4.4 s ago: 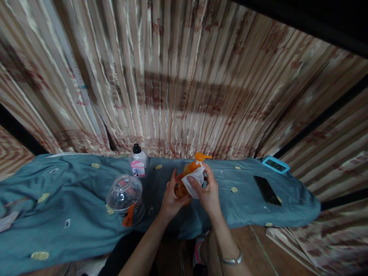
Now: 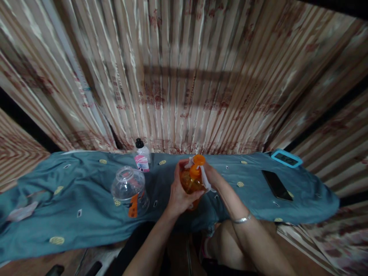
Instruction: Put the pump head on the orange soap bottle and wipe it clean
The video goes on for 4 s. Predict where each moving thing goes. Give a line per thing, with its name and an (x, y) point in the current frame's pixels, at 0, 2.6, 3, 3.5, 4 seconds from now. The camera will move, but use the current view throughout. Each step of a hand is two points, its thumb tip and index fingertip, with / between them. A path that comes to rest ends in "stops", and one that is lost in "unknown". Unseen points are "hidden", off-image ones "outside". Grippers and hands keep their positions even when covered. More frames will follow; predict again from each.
orange soap bottle with pump: (193, 182) (198, 173) (198, 177) (197, 179) (199, 181)
right hand: (190, 157)/(183, 164) (196, 175)/(202, 166) (203, 172)/(199, 167) (201, 156)/(192, 162) (192, 152)/(189, 162)

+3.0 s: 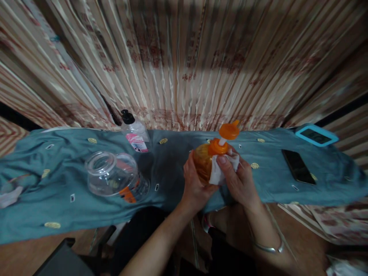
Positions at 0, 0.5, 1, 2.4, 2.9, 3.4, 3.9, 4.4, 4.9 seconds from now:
orange soap bottle with pump: (208, 160) (206, 162) (208, 164) (196, 159) (197, 162) (199, 163) (193, 157) (184, 156) (190, 167)
white tissue: (221, 167) (224, 162) (226, 160) hidden (214, 163) (206, 166) (195, 170) (196, 170) (210, 168)
left hand: (220, 183)/(195, 151) (215, 180)/(197, 147) (214, 182)/(192, 146) (209, 173)/(187, 143) (196, 161)/(172, 138) (204, 168)/(181, 142) (197, 161)/(186, 150) (191, 154)/(179, 149) (189, 157)/(185, 147)
right hand: (217, 156)/(211, 149) (214, 134)/(200, 141) (201, 127)/(195, 142) unknown

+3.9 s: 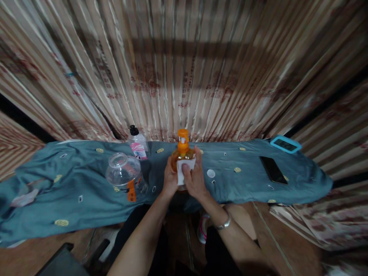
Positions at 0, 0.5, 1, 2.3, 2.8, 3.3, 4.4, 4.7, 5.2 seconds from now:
orange soap bottle with pump: (183, 160) (176, 160) (181, 170) (188, 170) (181, 165) (177, 166) (166, 160) (177, 168) (204, 177)
white tissue: (185, 170) (188, 173) (199, 171) (196, 160) (191, 175) (190, 177) (183, 186) (186, 186) (190, 185)
left hand: (187, 164)/(179, 156) (182, 158)/(173, 155) (180, 159)/(178, 153) (181, 159)/(178, 153) (192, 171)/(176, 151) (186, 168)/(172, 151) (176, 162)/(158, 143) (186, 171)/(175, 151) (212, 177)/(202, 154)
right hand: (184, 163)/(190, 149) (191, 163)/(183, 163) (185, 155)/(178, 159) (199, 147)/(191, 147) (185, 156)/(175, 156) (177, 159)/(165, 162) (180, 177)/(183, 166) (176, 203)/(173, 162) (191, 198)/(196, 168)

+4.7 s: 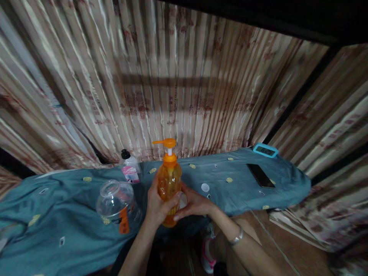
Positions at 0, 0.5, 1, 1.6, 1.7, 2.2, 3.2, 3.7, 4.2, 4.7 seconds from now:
orange soap bottle with pump: (170, 189) (195, 193) (213, 152) stops
clear bottle with pink label: (131, 169) (131, 169) (131, 169) (131, 169) (131, 169) (131, 169) (131, 169) (131, 171) (153, 164) (179, 189)
black bottle cap: (125, 154) (125, 154) (125, 154) (125, 154) (125, 154) (125, 154) (125, 154) (126, 155) (155, 143) (180, 172)
left hand: (179, 190)/(167, 170) (204, 193)/(193, 170) (195, 193)/(185, 178) (195, 195)/(187, 179) (195, 195)/(187, 179) (192, 196)/(184, 180) (180, 188)/(188, 185) (181, 198)/(179, 192) (176, 195)/(172, 189) (184, 201)/(172, 183)
right hand: (172, 226)/(166, 182) (187, 218)/(189, 185) (209, 153)/(211, 151) (207, 158)/(216, 151) (207, 159)/(217, 152) (209, 171)/(215, 162) (174, 186)/(170, 177) (129, 173)/(131, 157) (149, 158)/(152, 155) (174, 193)/(180, 179)

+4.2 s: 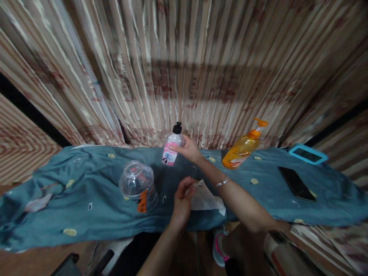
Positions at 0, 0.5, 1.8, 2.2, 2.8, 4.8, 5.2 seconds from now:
clear bottle with pink label: (172, 150) (199, 181) (198, 178) (194, 177) (198, 180) (202, 179) (202, 180)
black bottle cap: (177, 128) (204, 162) (203, 162) (200, 159) (208, 164) (212, 162) (212, 162)
left hand: (195, 186)/(190, 179) (201, 194)/(190, 173) (202, 190)/(190, 171) (204, 189)/(187, 169) (206, 192)/(194, 171) (210, 192)/(196, 172) (209, 193)/(196, 172)
right hand: (168, 144)/(171, 141) (194, 183)/(199, 170) (217, 167)/(213, 161) (191, 165)/(194, 160) (201, 173)/(200, 161) (203, 174)/(208, 161) (204, 173)/(206, 159)

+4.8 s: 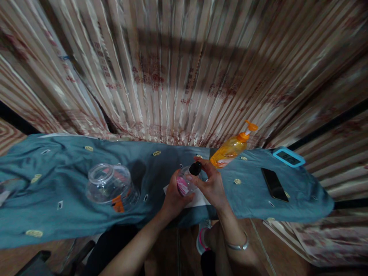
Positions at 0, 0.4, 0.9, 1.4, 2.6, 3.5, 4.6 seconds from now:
black bottle cap: (195, 169) (195, 168) (195, 168) (195, 168) (195, 168) (196, 167) (216, 178)
right hand: (186, 177)/(194, 164) (187, 177)/(192, 161) (188, 176)/(192, 162) (188, 176)/(194, 161) (189, 174)/(191, 162) (189, 174)/(192, 162) (211, 179)/(214, 175)

